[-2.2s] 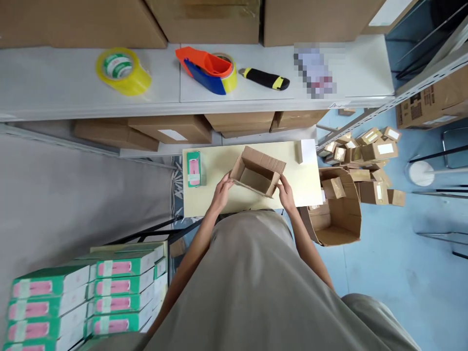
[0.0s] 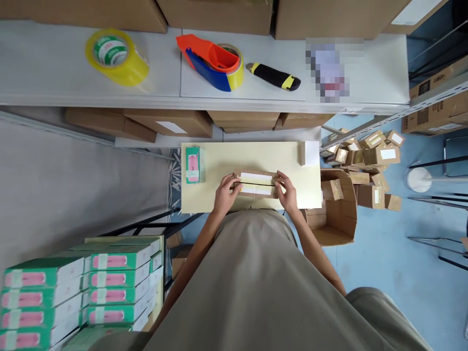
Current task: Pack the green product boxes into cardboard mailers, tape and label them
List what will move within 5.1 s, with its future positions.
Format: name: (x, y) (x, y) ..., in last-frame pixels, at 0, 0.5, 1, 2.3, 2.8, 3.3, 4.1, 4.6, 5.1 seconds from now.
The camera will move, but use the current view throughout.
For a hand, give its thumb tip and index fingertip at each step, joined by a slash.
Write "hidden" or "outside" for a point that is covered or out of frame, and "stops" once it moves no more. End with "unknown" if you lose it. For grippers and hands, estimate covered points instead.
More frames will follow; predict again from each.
small brown cardboard mailer box: (257, 184) (256, 182) (236, 182) (232, 184) (218, 186) (191, 188) stops
orange and blue tape dispenser: (212, 63) (212, 63) (212, 63) (212, 63) (212, 63) (208, 64) (221, 167) (227, 193) (228, 204)
left hand: (241, 184)/(241, 182) (240, 177)/(240, 172) (221, 181)/(227, 176) (217, 183)/(222, 177) unknown

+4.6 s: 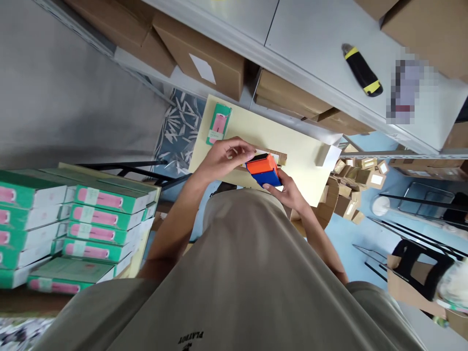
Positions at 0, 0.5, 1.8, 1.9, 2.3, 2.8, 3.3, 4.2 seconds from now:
small brown cardboard mailer box: (272, 158) (272, 158) (257, 160) (258, 160) (284, 174) (297, 176) (276, 164) (272, 163)
orange and blue tape dispenser: (264, 171) (261, 181) (267, 163) (268, 164) (301, 176) (308, 177) stops
left hand: (257, 154)/(252, 152) (247, 162)/(243, 163) (245, 147)/(248, 142) (249, 146)/(253, 145) (243, 154)/(242, 156) (285, 192)/(291, 161) (247, 173)/(257, 149) (245, 175)/(252, 147)
right hand: (262, 185)/(265, 177) (263, 187)/(274, 191) (261, 166)/(271, 168) (261, 167)/(269, 168) (291, 178)/(301, 184) (302, 180)/(310, 186) (299, 180)/(308, 184) (302, 179)/(309, 182)

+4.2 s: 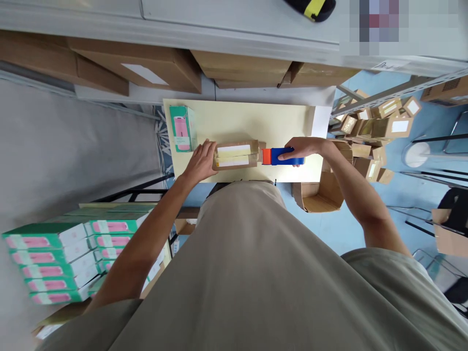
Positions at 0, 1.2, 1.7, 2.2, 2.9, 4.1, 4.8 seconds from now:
small brown cardboard mailer box: (236, 155) (241, 154) (241, 153) (240, 155) (238, 155) (235, 155) (222, 162)
orange and blue tape dispenser: (282, 156) (285, 153) (294, 149) (280, 144) (286, 144) (285, 144) outside
left hand: (223, 173)/(220, 140) (248, 170)/(263, 146) (249, 171)/(263, 146) (248, 173)/(264, 145) (221, 157)/(215, 159) (218, 155)/(222, 139) (189, 35)/(183, 13)
right hand: (276, 163)/(289, 162) (279, 159)/(292, 160) (287, 154)/(298, 156) (273, 149)/(278, 148) (267, 149)/(269, 145) (283, 152)/(283, 147) outside

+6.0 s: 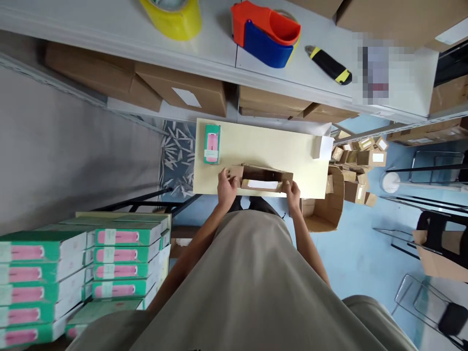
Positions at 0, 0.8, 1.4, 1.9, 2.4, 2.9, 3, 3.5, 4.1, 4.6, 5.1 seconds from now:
small brown cardboard mailer box: (262, 179) (263, 184) (244, 217) outside outside outside outside outside outside outside (176, 285)
crumpled white paper wad: hidden hidden hidden hidden hidden hidden hidden outside outside outside (179, 258)
crumpled white paper wad: hidden hidden hidden hidden hidden hidden hidden outside outside outside (194, 257)
left hand: (235, 176)/(231, 168) (242, 185)/(243, 188) (230, 215)/(227, 205) outside/(116, 328) outside outside outside outside outside outside (167, 270)/(156, 254)
right hand: (287, 182)/(285, 181) (272, 181)/(270, 164) (261, 197)/(251, 180) (74, 323)/(93, 285) outside/(24, 323) outside/(19, 331) outside/(15, 332) outside/(14, 330) outside/(6, 343) outside/(57, 316) (194, 245)/(212, 227)

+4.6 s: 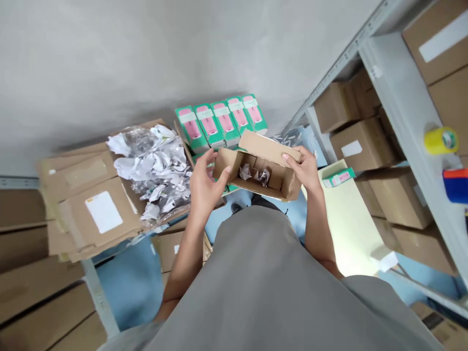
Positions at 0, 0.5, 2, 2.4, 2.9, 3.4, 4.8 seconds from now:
small brown cardboard mailer box: (260, 168) (323, 209) (350, 224) (350, 223) (350, 221) (348, 218) (336, 200)
green and pink product box: (339, 177) (339, 177) hidden (366, 231) (353, 222) (351, 219) (337, 199)
crumpled white paper wad: (245, 173) (309, 200) (347, 213) hidden hidden hidden hidden
crumpled white paper wad: (263, 176) (318, 210) (351, 222) hidden hidden hidden hidden
left hand: (232, 167)/(215, 147) (300, 197)/(311, 185) unknown
right hand: (283, 153)/(287, 156) (346, 207)/(343, 210) (351, 233)/(347, 230) (350, 232)/(355, 225) (350, 237)/(361, 228) (349, 233)/(357, 226) (362, 210)/(358, 219)

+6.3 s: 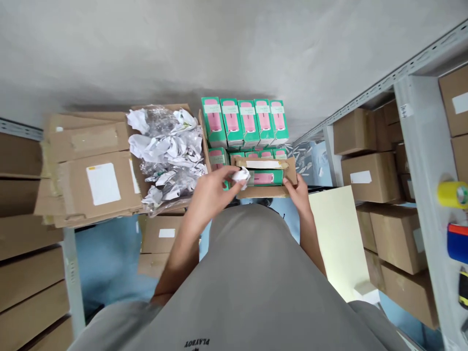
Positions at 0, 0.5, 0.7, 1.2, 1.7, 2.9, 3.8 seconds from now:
small brown cardboard mailer box: (265, 177) (261, 181) (261, 180) (260, 174) (263, 179) (345, 239) (342, 237)
green and pink product box: (265, 177) (253, 183) (255, 182) (257, 181) (251, 181) (343, 236) hidden
crumpled white paper wad: (242, 177) (266, 183) (267, 182) (268, 181) (272, 183) (346, 248) hidden
crumpled white paper wad: hidden hidden (160, 171) (229, 176) (259, 186) (343, 240) hidden
left hand: (239, 181)/(237, 172) (176, 180)/(175, 171) (174, 181)/(174, 168) (215, 181)/(220, 162) (235, 184)/(231, 177) (341, 229)/(343, 221) (339, 232)/(337, 226)
right hand: (283, 178)/(285, 175) (280, 176)/(288, 161) (280, 167)/(277, 164) (279, 159)/(278, 157) (288, 174)/(291, 170) (355, 250)/(358, 252) (344, 247)/(345, 245)

